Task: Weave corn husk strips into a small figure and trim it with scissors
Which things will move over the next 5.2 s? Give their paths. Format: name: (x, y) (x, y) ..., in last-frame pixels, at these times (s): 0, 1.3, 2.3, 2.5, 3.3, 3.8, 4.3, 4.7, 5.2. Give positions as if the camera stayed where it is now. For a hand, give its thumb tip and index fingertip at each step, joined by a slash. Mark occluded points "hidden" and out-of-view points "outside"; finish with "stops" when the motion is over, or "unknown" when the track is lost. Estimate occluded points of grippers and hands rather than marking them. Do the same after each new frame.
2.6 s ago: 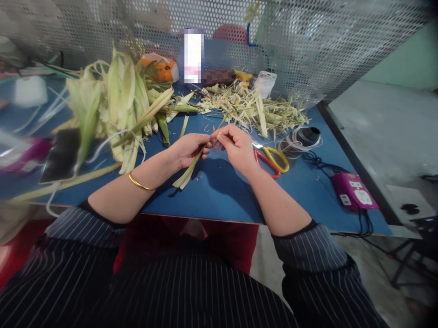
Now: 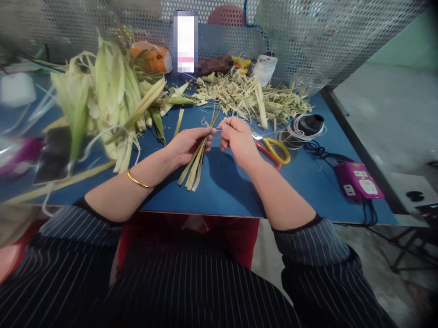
bundle of corn husk strips: (202, 149) (210, 151) (209, 150) (209, 149) (207, 153) (199, 165) (195, 164) (196, 163) (202, 168)
short piece of thin white string: (216, 130) hidden (206, 129) (200, 119) (206, 135) (209, 145) (208, 144) (209, 141) (210, 141)
left hand: (212, 131)/(216, 133) (213, 135)/(208, 140) (202, 125)/(199, 132) (198, 117)/(195, 124) (207, 95)/(209, 98) (211, 148)/(204, 144) (205, 148)/(205, 143) (204, 147)/(208, 143) (206, 148)/(208, 150)
right hand: (220, 123)/(223, 129) (224, 123)/(229, 131) (223, 123)/(230, 132) (223, 123)/(228, 132) (218, 126)/(222, 134) (208, 136)/(215, 144) (212, 142)/(212, 147) (212, 136)/(216, 143) (213, 131)/(214, 139)

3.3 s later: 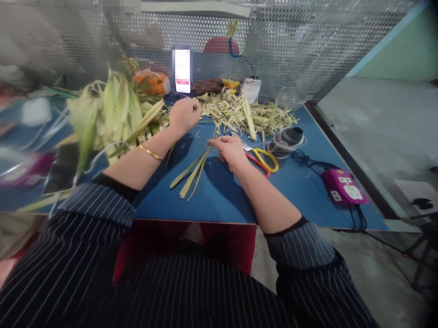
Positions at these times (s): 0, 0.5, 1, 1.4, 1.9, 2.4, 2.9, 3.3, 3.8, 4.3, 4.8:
bundle of corn husk strips: (200, 163) (193, 174) (190, 173) (191, 173) (196, 178) (196, 177) (194, 172) (193, 170) (193, 170) (197, 169) (197, 167)
short piece of thin white string: (198, 147) (202, 156) (201, 155) (202, 152) (203, 152) (202, 152) (198, 144) (197, 143) (197, 144) (200, 149) (200, 150)
left hand: (199, 113)/(201, 115) (204, 159)/(197, 156) (199, 159)/(198, 154) (197, 158)/(201, 154) (200, 159)/(201, 160) (202, 158)/(201, 159) (202, 151)/(200, 151) (201, 148)/(198, 149) (202, 147)/(198, 148) (199, 148)/(197, 150) (197, 145)/(196, 147)
right hand: (208, 140)/(212, 147) (201, 148)/(207, 155) (204, 153)/(205, 157) (204, 148)/(208, 154) (204, 144)/(206, 150) (212, 141)/(212, 140) (199, 156)/(200, 153) (195, 152)/(199, 151) (197, 151)/(199, 153) (202, 152)/(202, 152) (204, 154)/(204, 153)

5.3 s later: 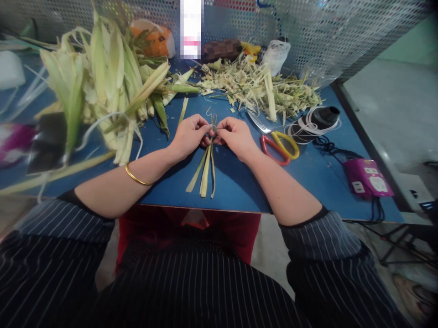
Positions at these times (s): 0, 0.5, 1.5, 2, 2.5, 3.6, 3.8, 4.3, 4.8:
left hand: (213, 126)/(209, 128) (212, 129)/(211, 131) (217, 135)/(215, 140) (217, 132)/(214, 134) (217, 131)/(214, 133) (215, 132)/(212, 131) (215, 134)/(213, 133) (208, 133)/(211, 134) (207, 130)/(206, 132)
right hand: (218, 133)/(218, 132) (215, 131)/(217, 131) (219, 124)/(218, 120) (217, 136)/(220, 138) (215, 135)/(217, 137) (219, 142)/(223, 141) (225, 126)/(225, 122) (218, 137)/(213, 131) (219, 138)/(212, 130)

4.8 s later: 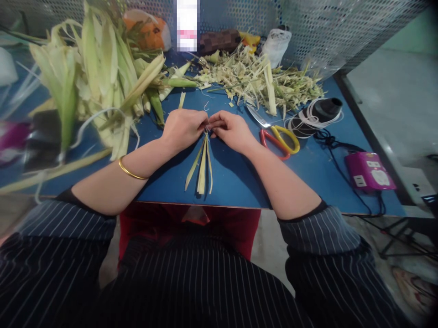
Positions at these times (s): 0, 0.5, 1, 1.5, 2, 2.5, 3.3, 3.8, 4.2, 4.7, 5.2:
single flat corn husk strip: (181, 101) (181, 101) (181, 101) (181, 101) (181, 101) (195, 100) stops
left hand: (205, 125)/(204, 128) (210, 122)/(208, 127) (206, 122)/(209, 126) (199, 119)/(201, 120) (197, 122)/(198, 123) (210, 116)/(208, 122) (208, 124)/(208, 127) (209, 126)/(206, 127) (211, 127)/(209, 131) (212, 132)/(210, 134) (212, 126)/(209, 130)
right hand: (218, 133)/(210, 126) (216, 131)/(208, 128) (211, 127)/(215, 129) (223, 136)/(225, 140) (217, 117)/(221, 125) (212, 117)/(219, 126) (213, 124)/(219, 131) (216, 122)/(218, 128) (210, 118)/(218, 128) (210, 118)/(211, 121) (210, 123)/(216, 127)

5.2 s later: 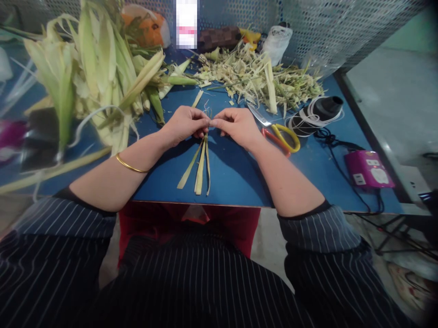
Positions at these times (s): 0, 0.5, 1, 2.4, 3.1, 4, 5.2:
bundle of corn husk strips: (203, 149) (204, 147) (205, 147) (197, 143) (194, 143) (197, 142) (197, 145)
single flat corn husk strip: (197, 99) (197, 99) (197, 99) (197, 99) (197, 99) (197, 99) (208, 110)
left hand: (213, 124)/(210, 128) (212, 126)/(210, 124) (214, 129)/(212, 125) (213, 126)/(211, 124) (207, 120)/(210, 121) (208, 118)/(207, 120) (211, 116)/(204, 117)
right hand: (210, 121)/(216, 125) (212, 129)/(218, 133) (214, 125)/(214, 115) (209, 125)/(213, 115) (207, 125)/(210, 119) (216, 124)/(219, 125) (210, 127)/(214, 129)

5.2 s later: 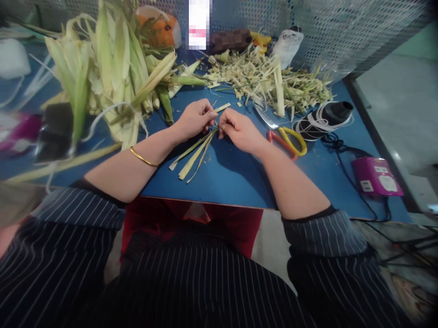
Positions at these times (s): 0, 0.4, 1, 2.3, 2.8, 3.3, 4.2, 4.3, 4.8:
bundle of corn husk strips: (205, 145) (206, 144) (206, 132) (197, 125) (187, 115) (184, 112) (181, 104) (181, 104) (185, 102)
red and yellow scissors: (281, 136) (281, 136) (281, 136) (281, 136) (279, 136) (280, 132) (266, 102) (262, 106) (252, 120)
single flat corn husk strip: (218, 110) (221, 111) hidden hidden (206, 110) stops
short piece of thin white string: (216, 123) (219, 118) (224, 109) (219, 107) (212, 98) (209, 96) (201, 89) (201, 90) (204, 87)
left hand: (219, 117)/(212, 117) (225, 114)/(215, 116) (223, 108)/(225, 115) (223, 104)/(220, 109) (214, 89)/(203, 92) (211, 85)/(202, 90) (202, 79)/(199, 85) (202, 79)/(199, 87) (205, 82)/(204, 93)
right hand: (218, 128)/(223, 129) (216, 126)/(218, 124) (222, 103)/(224, 106) (221, 109)/(224, 116) (275, 137)/(279, 126) (282, 142)/(278, 125) (267, 101)/(247, 107) (297, 78)/(243, 111) (281, 80)/(227, 125)

